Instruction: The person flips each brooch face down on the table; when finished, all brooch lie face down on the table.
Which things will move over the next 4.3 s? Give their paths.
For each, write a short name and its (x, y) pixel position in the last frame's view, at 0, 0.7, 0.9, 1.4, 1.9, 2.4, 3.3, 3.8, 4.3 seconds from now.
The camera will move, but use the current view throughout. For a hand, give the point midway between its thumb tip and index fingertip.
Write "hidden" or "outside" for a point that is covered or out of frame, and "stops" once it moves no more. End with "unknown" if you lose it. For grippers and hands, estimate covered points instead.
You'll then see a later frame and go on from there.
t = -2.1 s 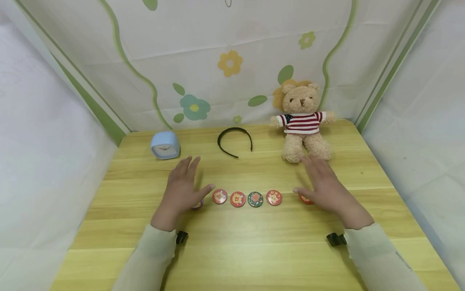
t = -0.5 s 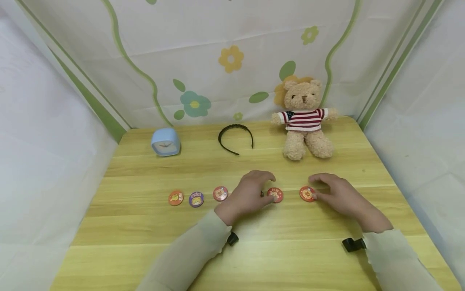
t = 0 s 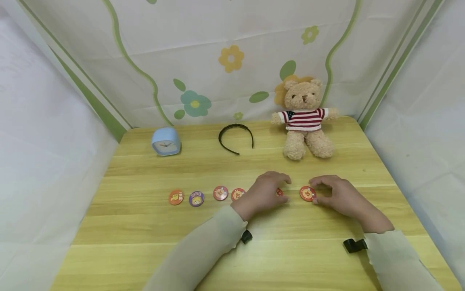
red brooch with orange cartoon face: (307, 194) (308, 194) (308, 194) (308, 194) (309, 194) (307, 187) (310, 192) (316, 193) (317, 194)
left hand: (292, 192) (301, 191) (302, 192) (306, 193) (309, 194) (307, 189) (309, 192) (315, 193) (313, 195)

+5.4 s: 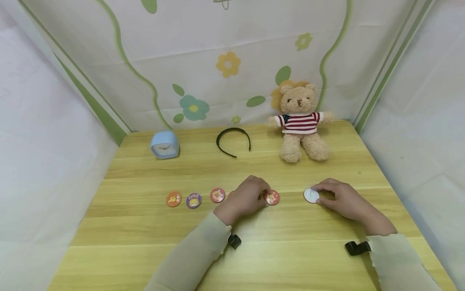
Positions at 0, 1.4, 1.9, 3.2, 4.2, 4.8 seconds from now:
red brooch with yellow figure: (272, 197) (279, 198) (282, 192) (285, 197) stops
left hand: (270, 199) (279, 199) (281, 189) (281, 201) (251, 203) (260, 202)
right hand: (315, 195) (284, 199) (288, 191) (289, 198) (290, 198) (277, 199)

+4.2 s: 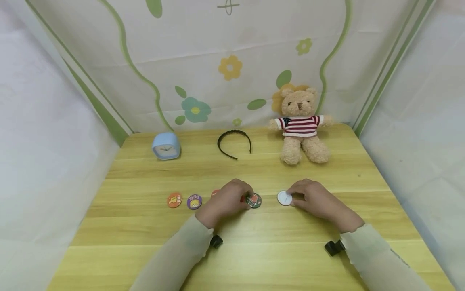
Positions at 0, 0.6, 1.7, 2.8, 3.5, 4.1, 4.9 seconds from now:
dark green brooch: (254, 200) (262, 200) (264, 199) (263, 200) (264, 201) (263, 201) (260, 202)
red-orange brooch with yellow animal: (235, 198) (235, 198) (235, 198) (235, 198) (235, 198) (235, 198) (244, 200)
left hand: (251, 204) (261, 203) (262, 200) (261, 200) (261, 202) (231, 202) (242, 202)
right hand: (290, 199) (277, 200) (265, 201) (265, 201) (267, 203) (267, 203) (263, 201)

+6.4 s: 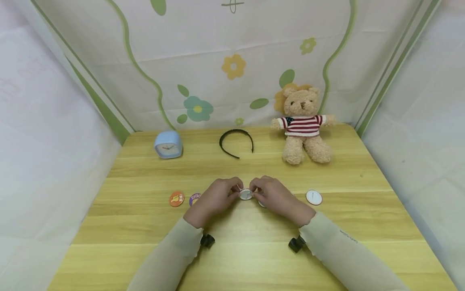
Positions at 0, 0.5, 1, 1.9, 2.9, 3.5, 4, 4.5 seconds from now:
left hand: (242, 193) (242, 197) (243, 200) (219, 198) (224, 200) (223, 200) (223, 192) (222, 197)
right hand: (251, 195) (249, 198) (249, 200) (249, 200) (234, 199) (227, 202) (228, 191) (228, 197)

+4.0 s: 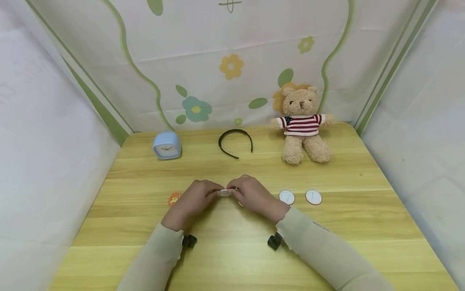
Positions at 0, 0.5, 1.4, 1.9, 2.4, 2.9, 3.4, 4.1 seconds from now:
left hand: (222, 193) (221, 197) (222, 201) (196, 201) (194, 203) (198, 204) (198, 205) (196, 197)
right hand: (228, 192) (227, 197) (228, 203) (228, 202) (224, 200) (207, 204) (201, 206) (206, 197)

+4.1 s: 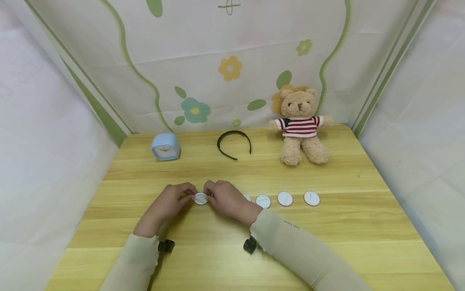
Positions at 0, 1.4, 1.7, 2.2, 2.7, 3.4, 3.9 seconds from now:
orange brooch: (174, 200) (174, 200) (174, 201) (176, 203) (182, 206) (181, 207) (181, 199)
left hand: (195, 198) (186, 201) (173, 202) (171, 205) (179, 206) (178, 206) (175, 201)
right hand: (204, 198) (204, 205) (204, 205) (201, 202) (187, 204) (183, 208) (184, 201)

